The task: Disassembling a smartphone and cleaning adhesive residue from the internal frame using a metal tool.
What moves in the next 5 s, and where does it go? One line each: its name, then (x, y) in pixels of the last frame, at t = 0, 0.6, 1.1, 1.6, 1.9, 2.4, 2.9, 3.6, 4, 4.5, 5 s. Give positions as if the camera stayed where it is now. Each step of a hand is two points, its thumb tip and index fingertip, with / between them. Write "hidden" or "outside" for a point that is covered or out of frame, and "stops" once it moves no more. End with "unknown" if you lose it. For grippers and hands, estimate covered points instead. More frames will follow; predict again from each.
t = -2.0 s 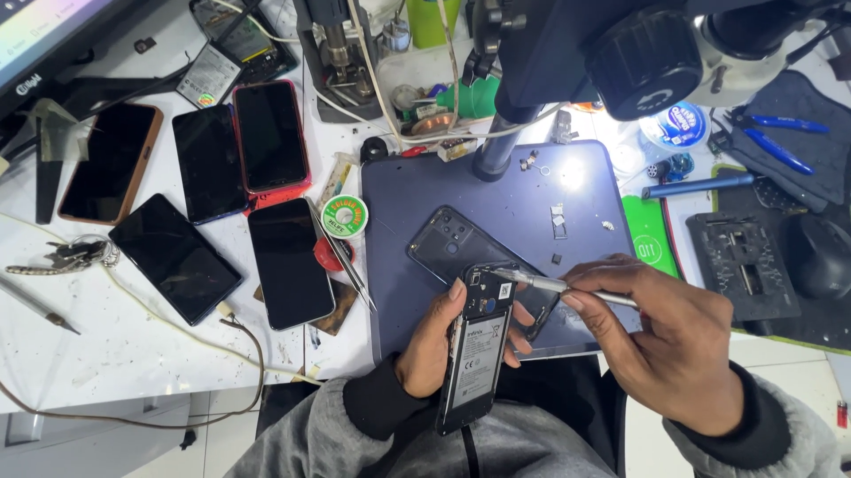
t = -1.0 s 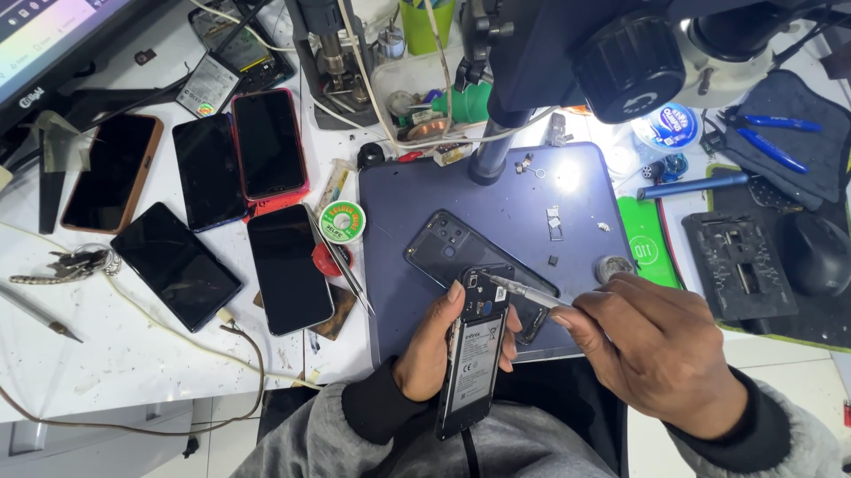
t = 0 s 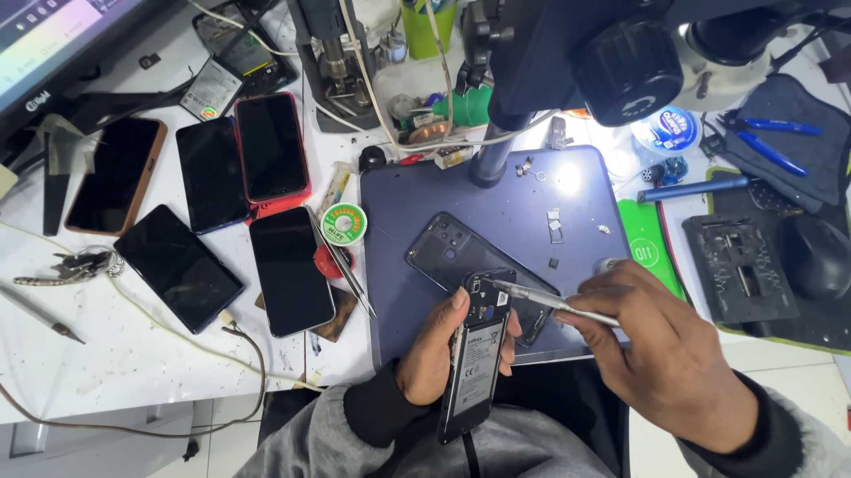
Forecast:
opened smartphone with exposed battery: (475, 358) (471, 359) (472, 361) (474, 352) (471, 327) (462, 335) stops
slim silver metal tool: (553, 301) (552, 297) (550, 297) (543, 284) (554, 254) (567, 261) (541, 271) (550, 272) (551, 273) (541, 277) (541, 275)
black motherboard cover: (487, 300) (482, 297) (481, 295) (478, 287) (477, 265) (467, 273) (472, 278) stops
left hand: (460, 290)/(515, 332) (455, 288)/(515, 298) (449, 286)/(516, 300) (446, 278)/(512, 306) (445, 260)/(508, 273) (432, 267)/(502, 271) (439, 270)/(508, 313) stops
right hand: (565, 325)/(578, 308) (558, 333)/(571, 283) (569, 316)/(553, 282) (556, 302)/(546, 271) (546, 281)/(550, 248) (572, 278)/(581, 254) (541, 283)/(558, 273) (544, 283)/(563, 270) (545, 285)/(563, 272) (540, 288)/(554, 277) (539, 287)/(553, 276)

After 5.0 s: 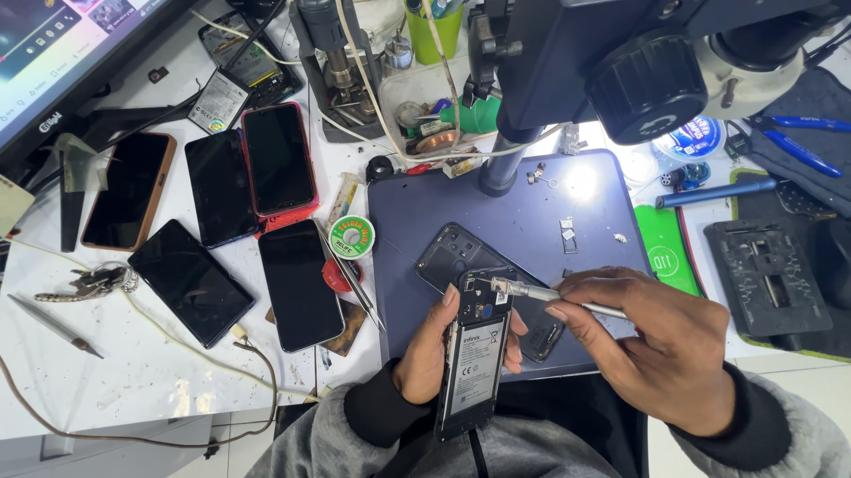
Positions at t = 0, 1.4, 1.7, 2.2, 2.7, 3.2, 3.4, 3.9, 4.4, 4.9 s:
slim silver metal tool: (555, 296) (577, 286) (564, 299) (540, 304) (543, 307) (552, 299) (573, 292) (589, 288) (575, 303) (542, 318)
black motherboard cover: (485, 295) (468, 283) (481, 287) (487, 293) (489, 296) (497, 292) (494, 287) (497, 291) (498, 291) (486, 299)
left hand: (449, 287)/(521, 331) (427, 277)/(509, 267) (444, 276)/(522, 282) (453, 283)/(523, 292) (454, 285)/(524, 292) (473, 285)/(517, 321) (475, 277)/(514, 328) (480, 282)/(516, 330) (479, 283)/(517, 320) (457, 290)/(519, 294)
right hand: (553, 308)/(568, 297) (588, 305)/(585, 290) (582, 325)/(568, 299) (549, 323)/(557, 303) (552, 330)/(559, 307) (579, 308)/(582, 307) (589, 297)/(578, 300) (591, 290)/(584, 273) (563, 323)/(581, 292) (555, 344)/(554, 316)

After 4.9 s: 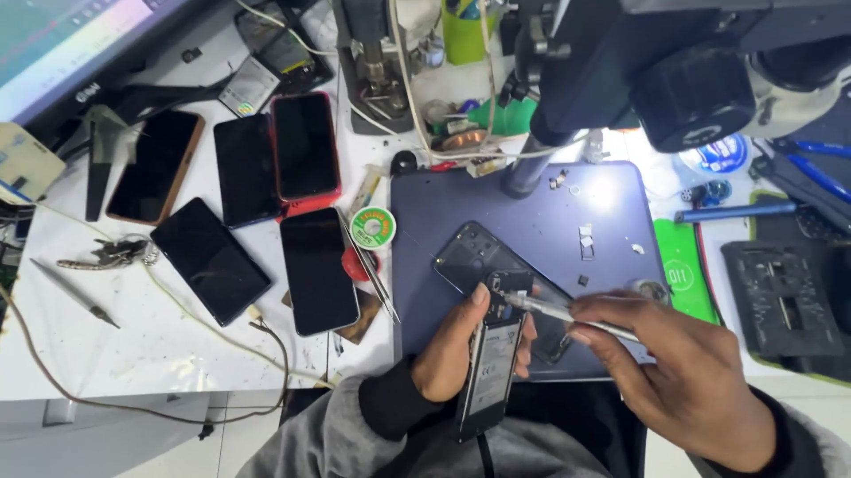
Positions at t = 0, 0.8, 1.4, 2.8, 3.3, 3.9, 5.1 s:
slim silver metal tool: (568, 316) (565, 310) (591, 304) (548, 330) (558, 329) (567, 325) (577, 314)
left hand: (480, 285)/(538, 294) (469, 281)/(539, 292) (461, 277)/(531, 280) (472, 285)/(538, 298) (472, 283)/(539, 297) (474, 280)/(539, 291) (467, 282)/(543, 305)
right hand: (579, 342)/(579, 315) (577, 336)/(583, 314) (596, 322)/(599, 306) (569, 353)/(571, 331) (572, 348)/(567, 319) (586, 349)/(572, 319) (575, 330)/(584, 312)

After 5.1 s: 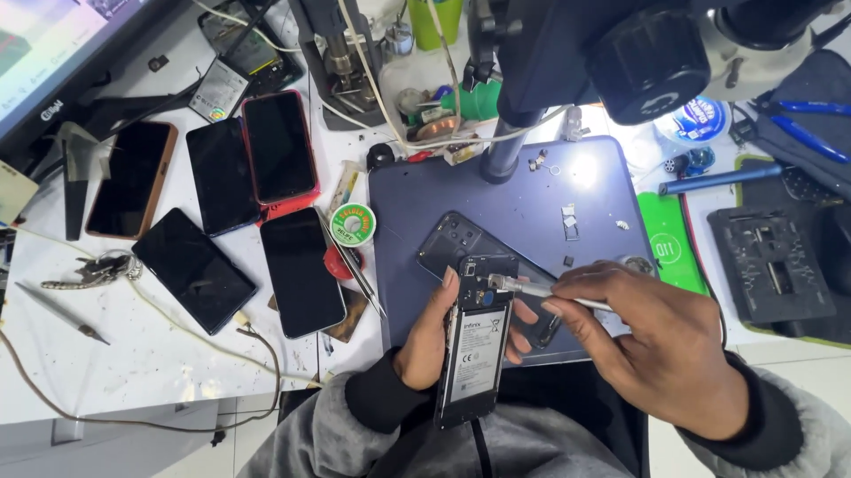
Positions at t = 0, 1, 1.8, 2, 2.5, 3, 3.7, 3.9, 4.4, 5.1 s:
slim silver metal tool: (555, 295) (559, 295) (588, 272) (565, 283) (562, 284) (559, 284) (567, 296) (558, 295) (560, 289) (560, 283)
left hand: (449, 271)/(528, 288) (457, 271)/(522, 288) (442, 267)/(517, 264) (448, 266)/(525, 271) (459, 274)/(529, 289) (458, 273)/(528, 287) (468, 281)/(519, 322) (464, 278)/(518, 324) (462, 275)/(517, 312) (444, 265)/(521, 266)
right hand: (553, 311)/(561, 292) (568, 312)/(565, 280) (596, 291)/(587, 274) (579, 306)/(571, 285) (568, 299)/(574, 282) (564, 299)/(567, 283) (573, 321)/(576, 287) (577, 314)/(564, 284) (559, 331)/(570, 272) (574, 303)/(564, 284)

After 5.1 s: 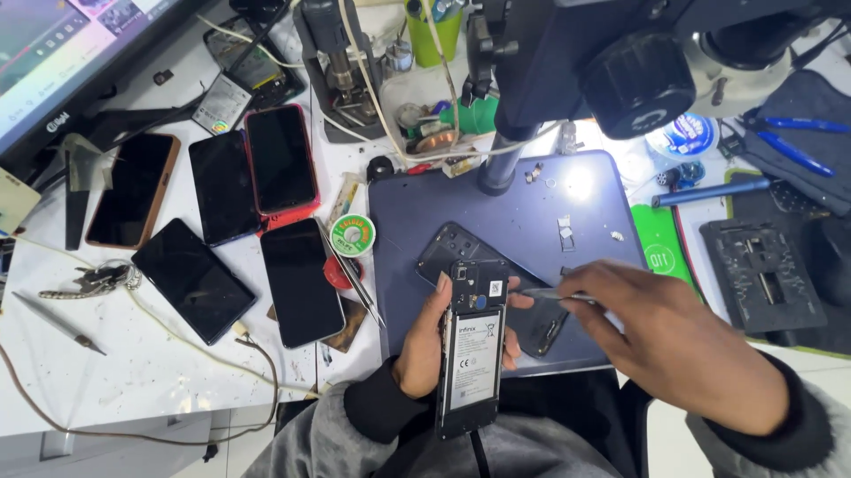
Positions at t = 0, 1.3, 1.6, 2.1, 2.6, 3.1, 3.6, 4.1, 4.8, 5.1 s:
slim silver metal tool: (556, 293) (529, 327) (527, 325) (578, 304) (561, 297) (515, 306) (487, 355) (535, 254) (529, 307) (535, 312)
left hand: (442, 276)/(518, 277) (447, 278)/(520, 293) (448, 280)/(520, 292) (438, 269)/(517, 280) (438, 269)/(520, 283) (445, 268)/(492, 275) (454, 276)/(510, 359) (432, 268)/(519, 285) stops
right hand: (569, 313)/(560, 294) (550, 345)/(526, 315) (528, 365)/(527, 306) (593, 326)/(579, 291) (575, 314)/(564, 298) (501, 316)/(521, 313) (472, 320)/(507, 324) (551, 292)/(541, 246) (530, 325)/(540, 309) (533, 324)/(547, 309)

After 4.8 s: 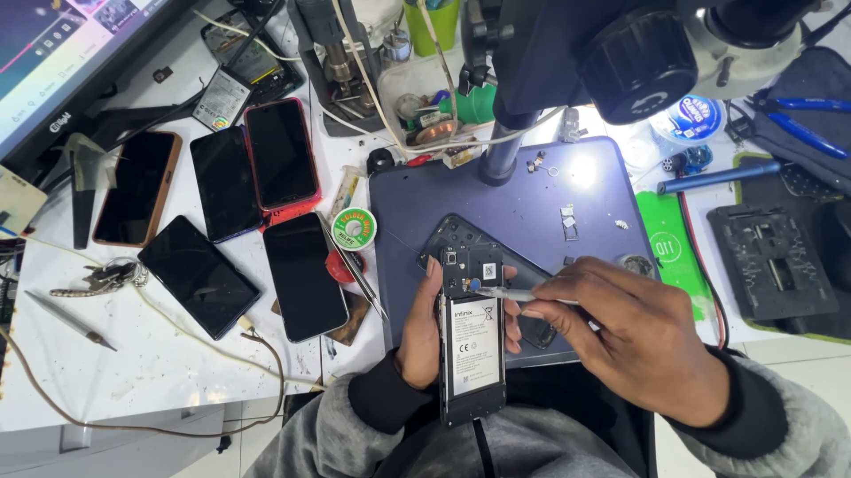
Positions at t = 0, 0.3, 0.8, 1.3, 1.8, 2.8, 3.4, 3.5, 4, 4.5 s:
slim silver metal tool: (529, 296) (536, 301) (531, 306) (520, 308) (532, 303) (532, 295) (564, 281) (565, 276) (490, 286) (473, 345)
left hand: (430, 263)/(517, 274) (436, 266)/(517, 272) (439, 266)/(516, 275) (438, 262)/(519, 278) (444, 265)/(519, 280) (440, 261)/(517, 276) (426, 258)/(510, 263) (425, 258)/(511, 263) (437, 252)/(485, 256) (467, 287)/(500, 265)
right hand: (531, 314)/(541, 298) (534, 313)/(548, 298) (537, 322)/(543, 309) (539, 329)/(540, 318) (542, 317)/(578, 314) (556, 316)/(544, 300) (577, 299)/(571, 281) (581, 293)/(573, 281) (496, 293)/(515, 304) (479, 297)/(509, 310)

